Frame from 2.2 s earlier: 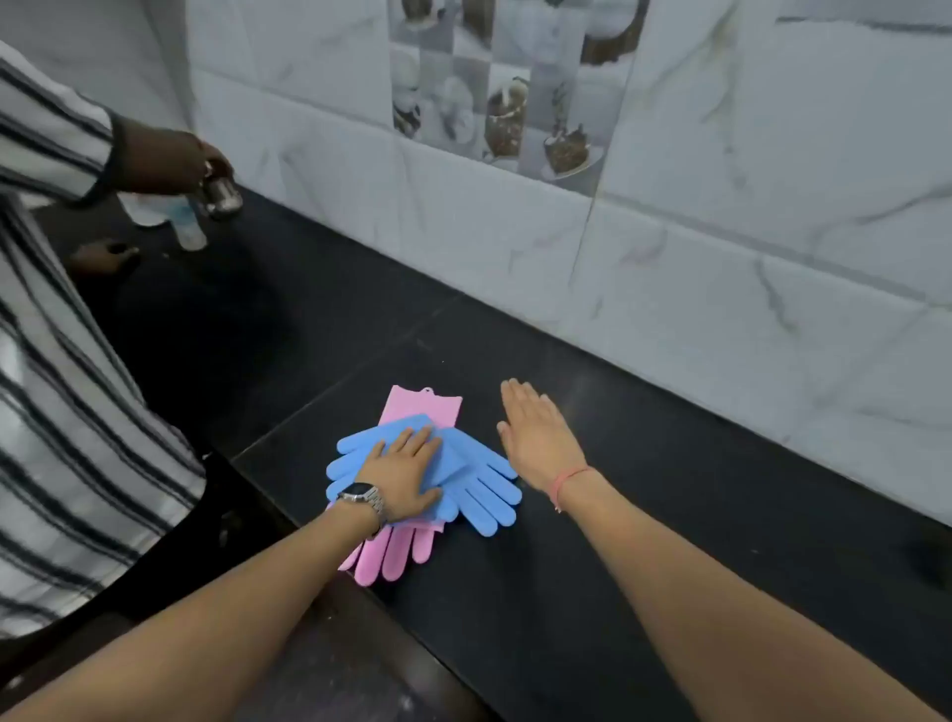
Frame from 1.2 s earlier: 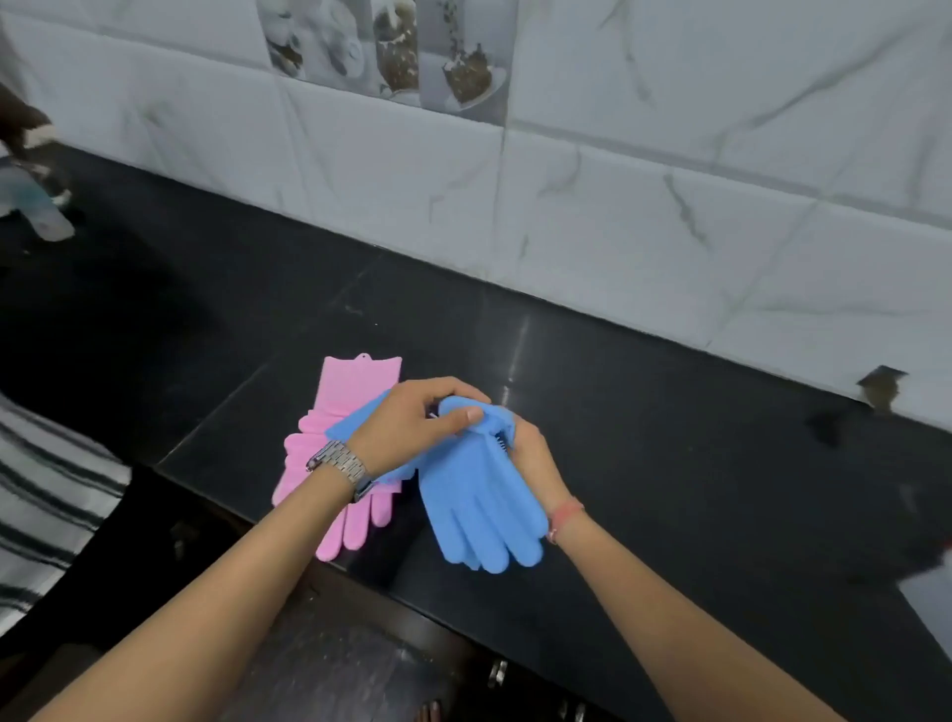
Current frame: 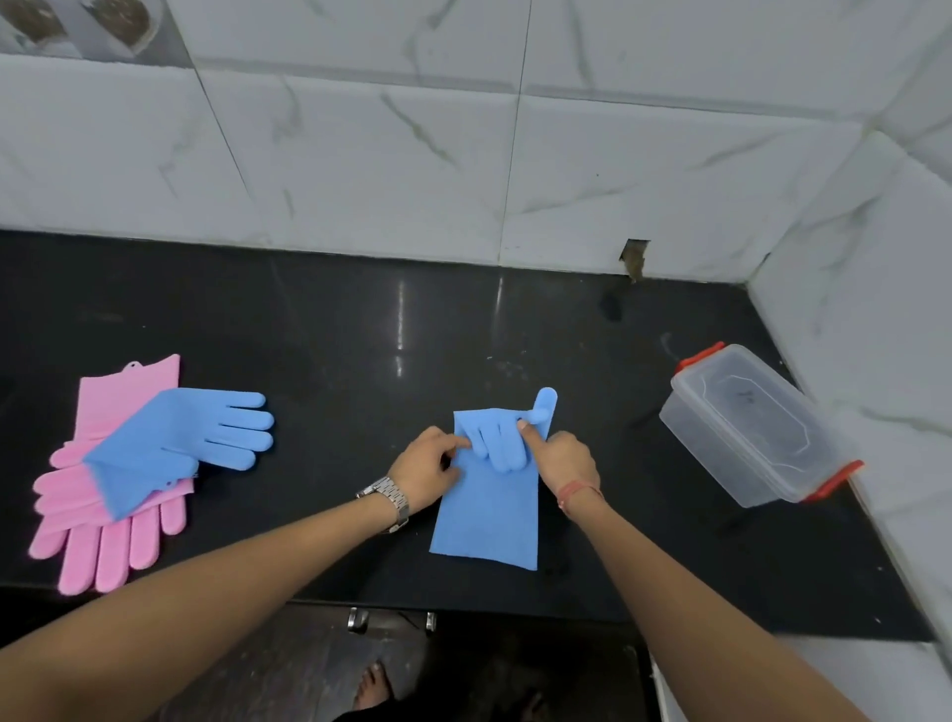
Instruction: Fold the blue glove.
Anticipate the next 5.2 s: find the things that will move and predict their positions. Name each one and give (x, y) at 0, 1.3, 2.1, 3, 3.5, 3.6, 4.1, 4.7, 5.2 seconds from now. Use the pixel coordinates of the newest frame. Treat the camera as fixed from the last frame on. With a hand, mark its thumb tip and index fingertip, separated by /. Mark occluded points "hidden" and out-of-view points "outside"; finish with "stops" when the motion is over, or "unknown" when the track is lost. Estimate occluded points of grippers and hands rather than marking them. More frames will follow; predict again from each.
blue silicone glove: (494, 491) (478, 447) (486, 446) (486, 446) (486, 446) (486, 446) hidden hidden hidden
blue silicone glove: (171, 439) (171, 439) (170, 424) (317, 412) (488, 461) (494, 478) (513, 429) (495, 448) (492, 451)
left hand: (455, 468)/(471, 446) (423, 465)/(428, 438) (139, 440)/(157, 438) (346, 437)/(344, 453) (446, 485)/(445, 473) (468, 497)/(471, 501) (487, 462)/(481, 448) (456, 474)/(455, 445) (460, 393)/(453, 394)
right hand: (522, 418)/(536, 459) (482, 436)/(491, 398) (253, 485)/(251, 444) (326, 469)/(309, 451) (495, 466)/(484, 429) (516, 468)/(500, 436) (531, 410)/(518, 386) (535, 468)/(527, 453) (530, 406)/(538, 420)

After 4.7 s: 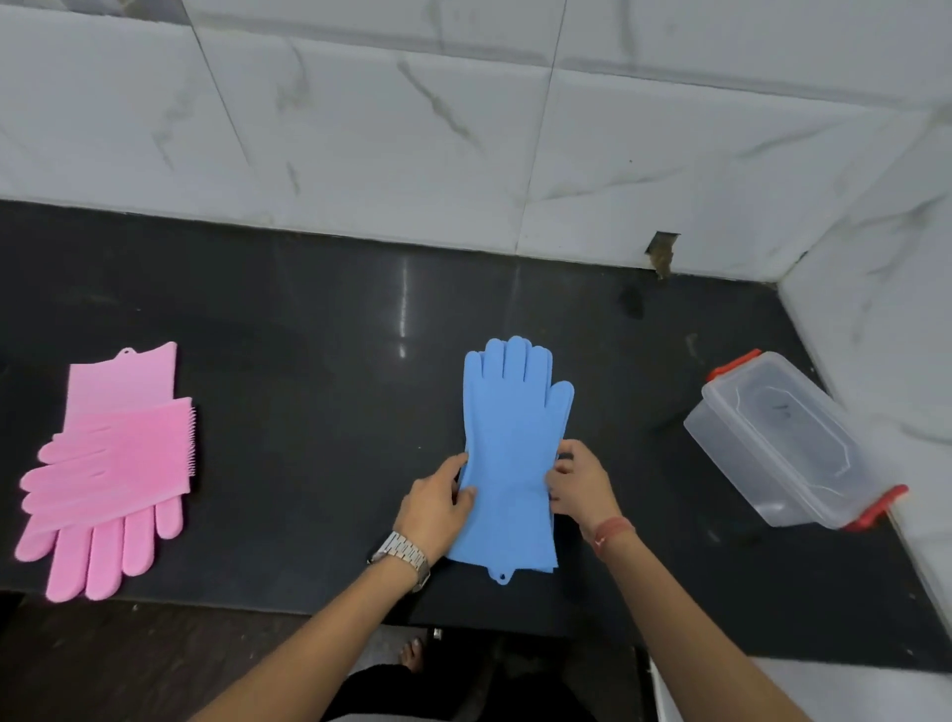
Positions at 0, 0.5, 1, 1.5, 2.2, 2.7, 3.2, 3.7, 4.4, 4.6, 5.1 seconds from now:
blue silicone glove: (510, 454) (507, 456) (511, 453) (510, 455) (513, 454) (516, 458) (520, 455) (525, 483) (531, 453) stops
left hand: (470, 482)/(468, 450) (474, 394)/(467, 394) (482, 389)/(475, 386) (480, 414)/(468, 399) (476, 475)/(460, 450) (443, 495)/(483, 465) (482, 479)/(501, 468) (483, 476)/(488, 475) (497, 431)/(476, 451) (499, 430)/(479, 438) (531, 429)/(538, 394)
right hand: (553, 477)/(544, 461) (549, 411)/(558, 426) (559, 408)/(561, 418) (553, 465)/(566, 454) (552, 492)/(557, 498) (543, 498)/(547, 479) (567, 496)/(547, 454) (562, 509)/(555, 507) (573, 449)/(576, 487) (575, 441)/(573, 461) (539, 427)/(548, 395)

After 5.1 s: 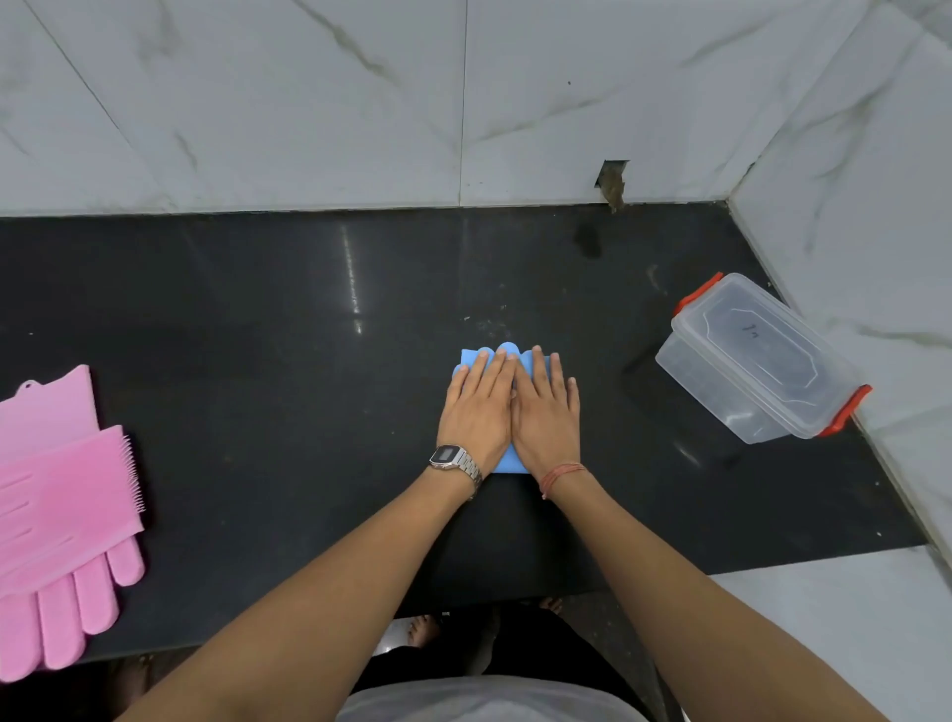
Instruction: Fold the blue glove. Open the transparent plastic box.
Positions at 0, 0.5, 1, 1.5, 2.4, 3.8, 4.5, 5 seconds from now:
transparent plastic box with red latches: (748, 372) (748, 372) (748, 372) (748, 372) (745, 373) (701, 391) (713, 385) (746, 390)
transparent plastic lid: (768, 353) (768, 353) (768, 353) (768, 353) (768, 348) (708, 368) (722, 368) (751, 376)
left hand: (507, 392)/(509, 355) (507, 389)/(504, 353) (505, 384)/(501, 346) (505, 387)/(501, 348) (641, 396)/(661, 344) (778, 405)/(784, 365) (716, 359)/(691, 314) (746, 384)/(722, 332)
right hand: (515, 389)/(519, 354) (516, 388)/(523, 352) (515, 382)/(522, 345) (516, 385)/(524, 346) (822, 406)/(850, 366) (798, 424)/(810, 412) (829, 466)/(820, 458) (805, 440)/(804, 422)

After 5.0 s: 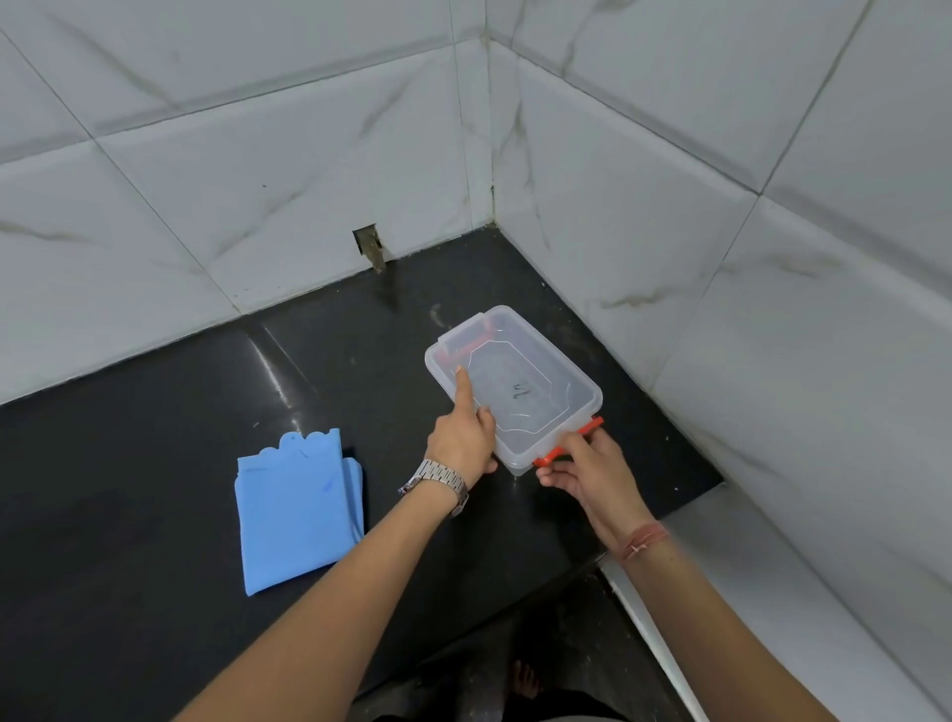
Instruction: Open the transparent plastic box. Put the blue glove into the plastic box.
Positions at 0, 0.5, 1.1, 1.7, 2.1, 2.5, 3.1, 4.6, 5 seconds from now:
blue silicone glove: (297, 509) (297, 509) (297, 509) (297, 509) (297, 509) (297, 509) (293, 507) (492, 383) (495, 384)
transparent plastic box with red latches: (513, 399) (515, 399) (514, 400) (490, 398) (498, 401) (490, 398) stops
transparent plastic lid: (513, 384) (516, 383) (514, 384) (491, 381) (374, 361) (245, 399) (218, 392) stops
left hand: (483, 401)/(455, 360) (564, 457)/(544, 427) (553, 446)/(540, 419) (523, 450)/(506, 418) (333, 351)/(333, 366) (177, 424)/(191, 415) (248, 499)/(241, 514) (489, 409)/(438, 327) (491, 410)/(458, 328)
right hand: (552, 434)/(549, 416) (554, 457)/(539, 446) (551, 457)/(539, 445) (525, 457)/(514, 445) (529, 456)/(521, 454) (485, 496)/(468, 505) (327, 503)/(354, 486) (510, 378)/(518, 369) (523, 390)/(523, 379)

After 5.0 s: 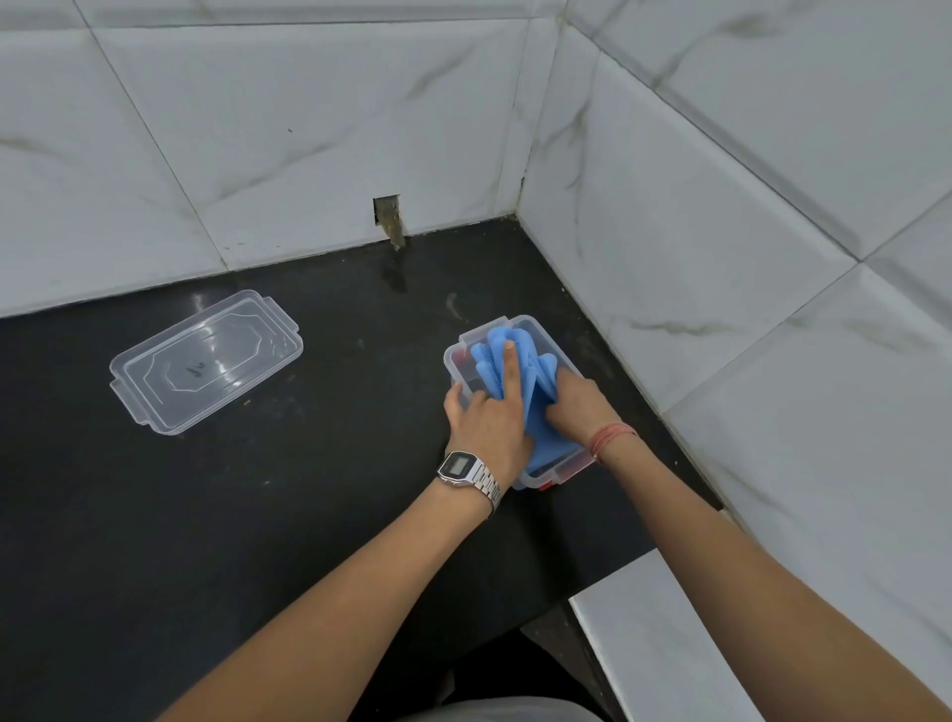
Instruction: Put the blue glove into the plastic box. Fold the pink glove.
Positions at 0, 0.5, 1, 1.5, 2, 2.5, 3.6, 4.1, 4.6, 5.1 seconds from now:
blue silicone glove: (530, 395) (529, 404) (505, 383) (504, 389) (495, 389) (501, 389) (478, 422) stops
transparent plastic box with red latches: (521, 405) (516, 404) (513, 401) (514, 405) (513, 403) (513, 405) (475, 417) stops
left hand: (525, 421)/(507, 334) (509, 404)/(512, 382) (547, 418)/(537, 353) (541, 422)/(535, 364) (543, 405)/(538, 367) (539, 423)/(527, 360) (337, 447)/(341, 415) outside outside outside
right hand: (553, 403)/(551, 390) (540, 382)/(551, 372) (565, 399)/(564, 398) (561, 409)/(565, 396) (557, 412)/(566, 398) (558, 413)/(565, 395) (477, 369)/(494, 318) (185, 530)/(155, 471) outside outside

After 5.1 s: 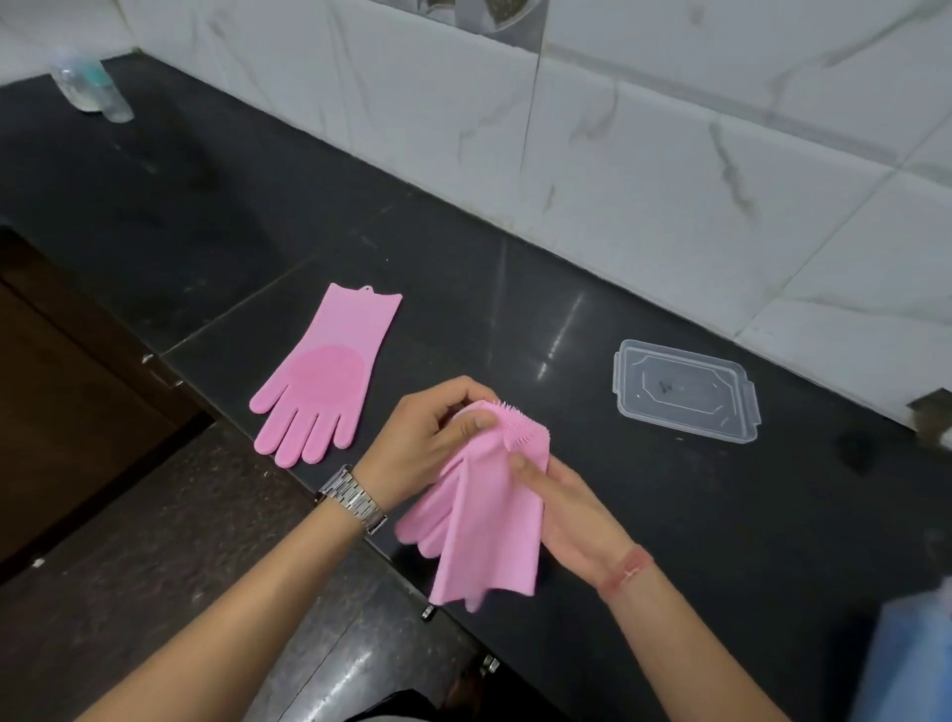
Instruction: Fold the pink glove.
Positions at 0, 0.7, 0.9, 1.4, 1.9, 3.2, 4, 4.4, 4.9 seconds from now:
pink silicone glove: (488, 499) (809, 553) (748, 574) (759, 572) (761, 526) stops
pink silicone glove: (330, 372) (330, 372) (330, 372) (330, 372) (330, 372) (575, 503) (617, 574) (675, 504) (648, 552)
left hand: (495, 412)/(497, 412) (582, 438)/(620, 452) (571, 510)/(586, 494) (583, 537)/(596, 511) (522, 471)/(528, 455) (544, 514)/(576, 528) (576, 544)/(570, 551) (621, 511)/(633, 475) (601, 554)/(596, 558)
right hand: (503, 458)/(492, 441) (700, 553)/(668, 550) (683, 605)/(656, 592) (674, 578)/(654, 568) (665, 564)/(712, 534) (545, 549)/(550, 496) (642, 567)/(656, 520) (693, 526)/(720, 471) (674, 537)/(689, 515)

